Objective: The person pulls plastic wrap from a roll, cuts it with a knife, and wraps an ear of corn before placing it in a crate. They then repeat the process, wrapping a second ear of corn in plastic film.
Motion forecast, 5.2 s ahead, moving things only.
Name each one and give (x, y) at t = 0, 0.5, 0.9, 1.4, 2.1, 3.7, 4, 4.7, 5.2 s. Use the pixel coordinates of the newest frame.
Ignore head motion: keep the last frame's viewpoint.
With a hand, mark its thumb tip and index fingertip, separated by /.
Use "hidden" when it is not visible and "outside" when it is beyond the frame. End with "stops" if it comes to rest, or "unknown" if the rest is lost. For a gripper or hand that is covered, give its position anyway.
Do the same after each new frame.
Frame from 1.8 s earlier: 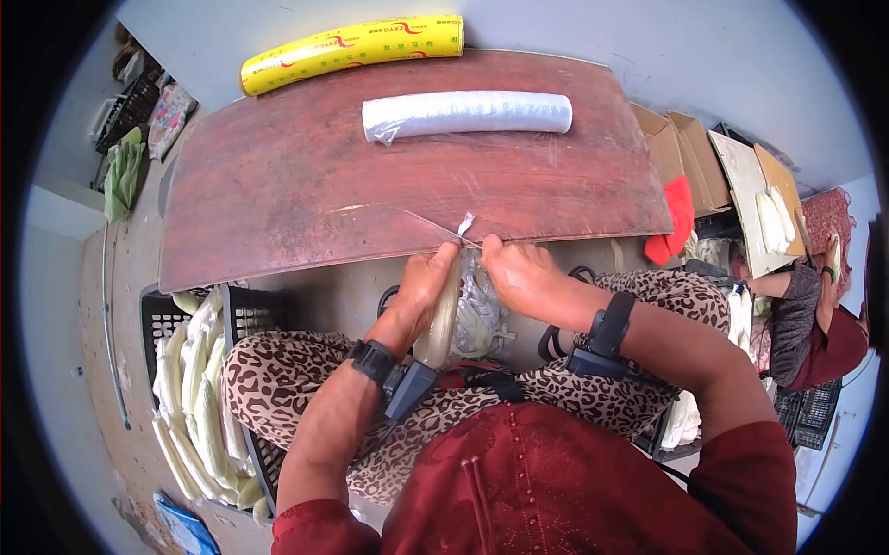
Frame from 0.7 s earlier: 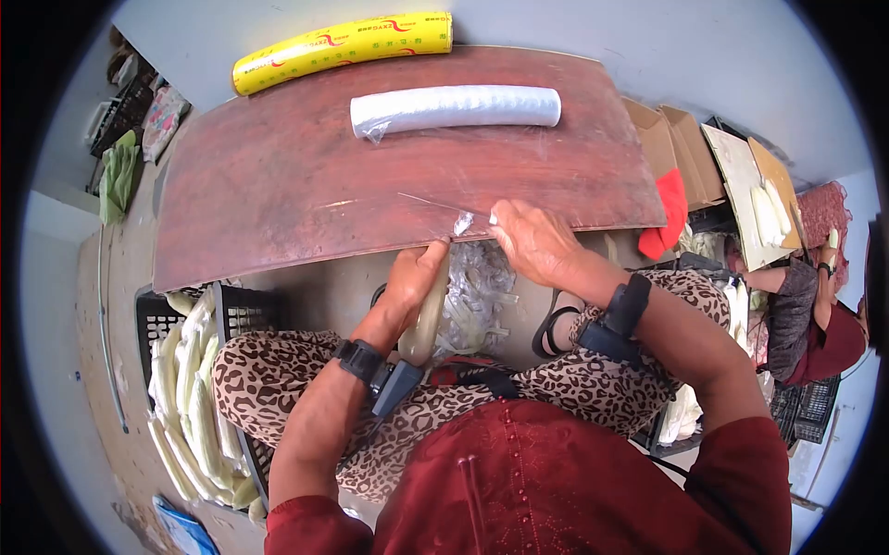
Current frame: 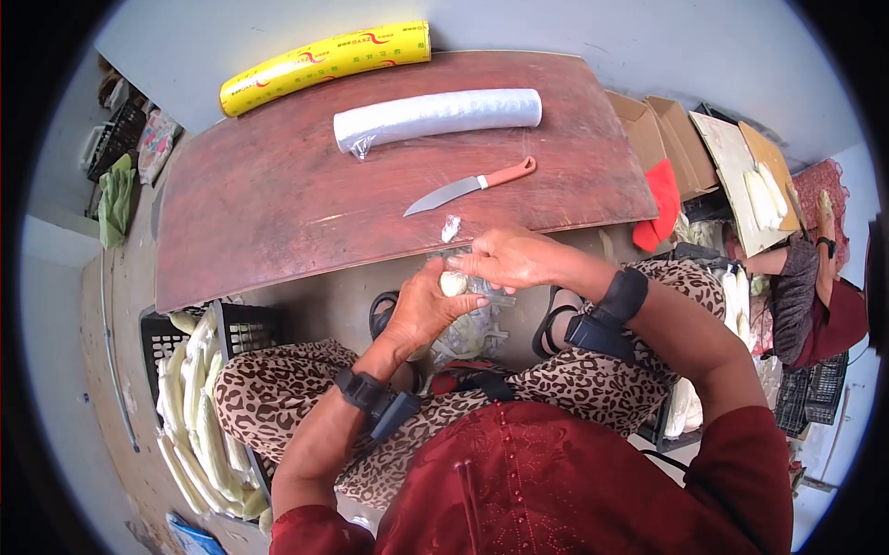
pale ear of corn: (444, 298) (449, 310) (450, 308) (464, 299) (665, 154) hidden hidden hidden hidden
black plastic crate of corn: (690, 388) (690, 388) (690, 388) (690, 388) (690, 388) (690, 388) (714, 345) (695, 340) (695, 340)
left hand: (486, 300)/(458, 276) (481, 300)/(453, 268) (478, 295)/(474, 266) (453, 239)/(463, 225) (546, 195)/(529, 157) unknown
right hand: (455, 261)/(492, 281) (483, 258)/(486, 258) (477, 261)/(478, 261) (469, 264)/(446, 227) (652, 178)/(675, 135) unknown

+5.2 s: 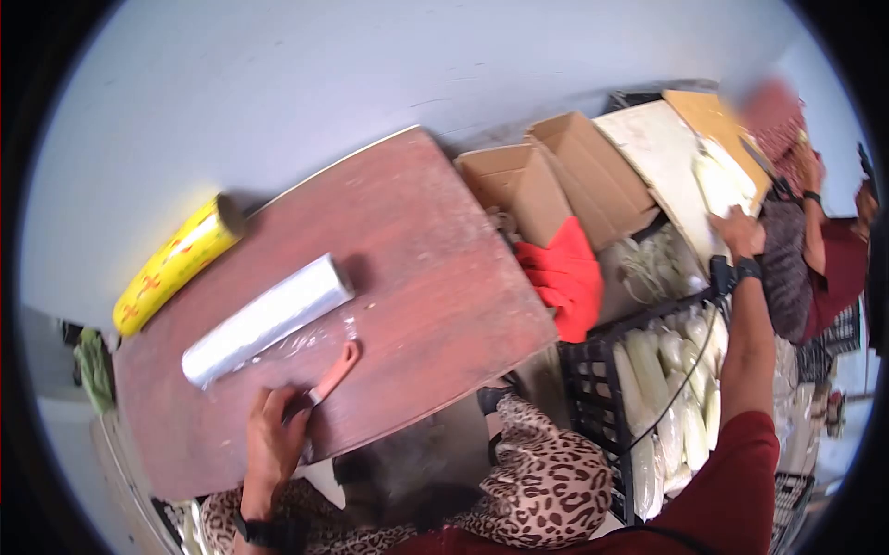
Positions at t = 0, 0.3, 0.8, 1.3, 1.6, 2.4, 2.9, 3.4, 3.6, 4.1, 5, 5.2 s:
pale ear of corn: (715, 187) (715, 188) (744, 164) (663, 194) (396, 326) (230, 385) (242, 380) (223, 337) (235, 361) (253, 374) (260, 379) (260, 377)
roll of clear plastic wrap: (267, 319) (267, 319) (267, 319) (267, 319) (267, 319) (267, 319) (267, 319) (244, 319) (248, 330) stops
left hand: (302, 415)/(294, 396) (302, 418)/(293, 402) (298, 433)/(293, 412) (208, 406)/(231, 406) (211, 386)/(222, 392) (229, 420)/(230, 422) (228, 423)/(230, 425) (228, 423)/(230, 424) (228, 422)/(230, 423) (226, 425)/(228, 426) (222, 423)/(224, 422) (215, 416)/(221, 413)
right hand: (713, 218)/(736, 211) (711, 209)/(726, 214) (765, 225)/(735, 195) (723, 153)/(622, 128) (339, 277)/(295, 264) (248, 414)/(203, 373) (256, 397)/(211, 380) (237, 365)/(198, 335) (249, 380)/(209, 348) (262, 386)/(225, 376) (271, 395)/(235, 385) (270, 393)/(231, 384)

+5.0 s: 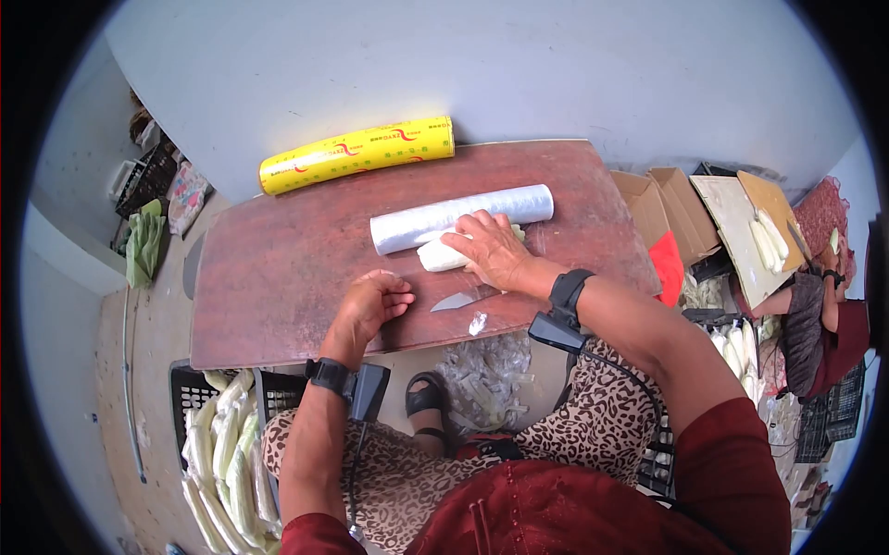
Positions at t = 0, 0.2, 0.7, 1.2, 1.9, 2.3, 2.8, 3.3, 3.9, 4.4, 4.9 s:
pale ear of corn: (465, 248) (467, 246) (465, 247) (460, 249) (472, 236) (470, 233) (462, 235) (460, 230) (459, 230) (456, 226) (456, 253)
roll of clear plastic wrap: (461, 216) (461, 216) (461, 216) (461, 216) (466, 196) (467, 190) (449, 198) stops
left hand: (394, 278)/(397, 279) (394, 268)/(401, 268) (378, 262)/(384, 261) (452, 277)/(445, 240) (441, 263)/(445, 225) (438, 256)/(440, 220) (433, 258)/(435, 221) (410, 277)/(398, 260) (411, 255)/(409, 254) (411, 243)/(408, 241) (399, 266)/(398, 267)
right hand: (469, 264)/(446, 242) (468, 263)/(444, 240) (467, 256)/(449, 240) (470, 255)/(454, 236) (481, 198)/(481, 180) (496, 188)/(498, 184) (492, 255)/(483, 224) (494, 242)/(478, 213) (495, 238)/(479, 214) (474, 246)/(467, 213) (473, 274)/(470, 250)

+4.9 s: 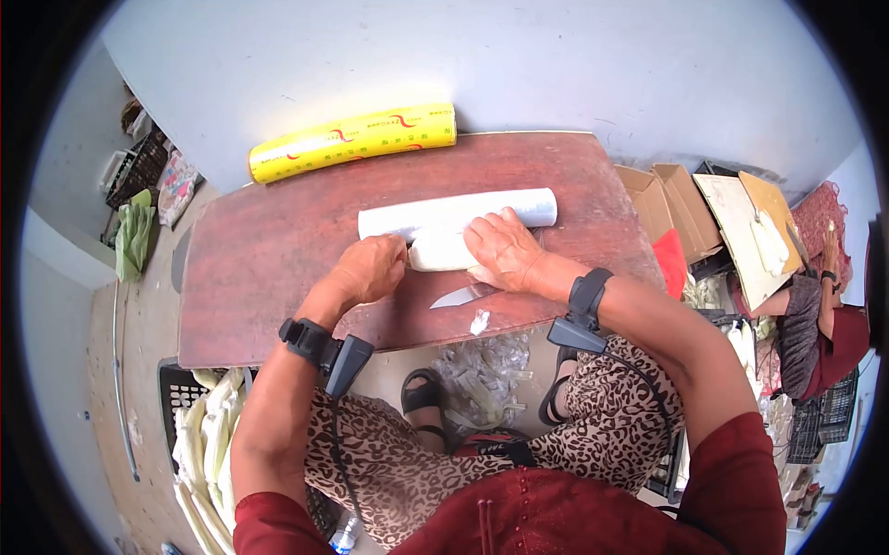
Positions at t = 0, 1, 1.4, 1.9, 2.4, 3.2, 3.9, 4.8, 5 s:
pale ear of corn: (458, 248) (458, 275) (460, 270) (469, 263) (467, 251) (452, 257) (464, 254) stops
left hand: (397, 261)/(396, 262) (451, 302)/(450, 265) (442, 286)/(442, 267) (444, 285)/(443, 254) (443, 268)/(436, 249) (419, 262)/(412, 257) (462, 272)/(455, 232) stops
right hand: (475, 271)/(474, 245) (478, 287)/(474, 264) (478, 285)/(476, 263) (475, 224)/(467, 219) (467, 216)/(465, 196) (481, 268)/(470, 243) (483, 265)/(476, 247) (531, 265)/(532, 241) (531, 252)/(539, 245)

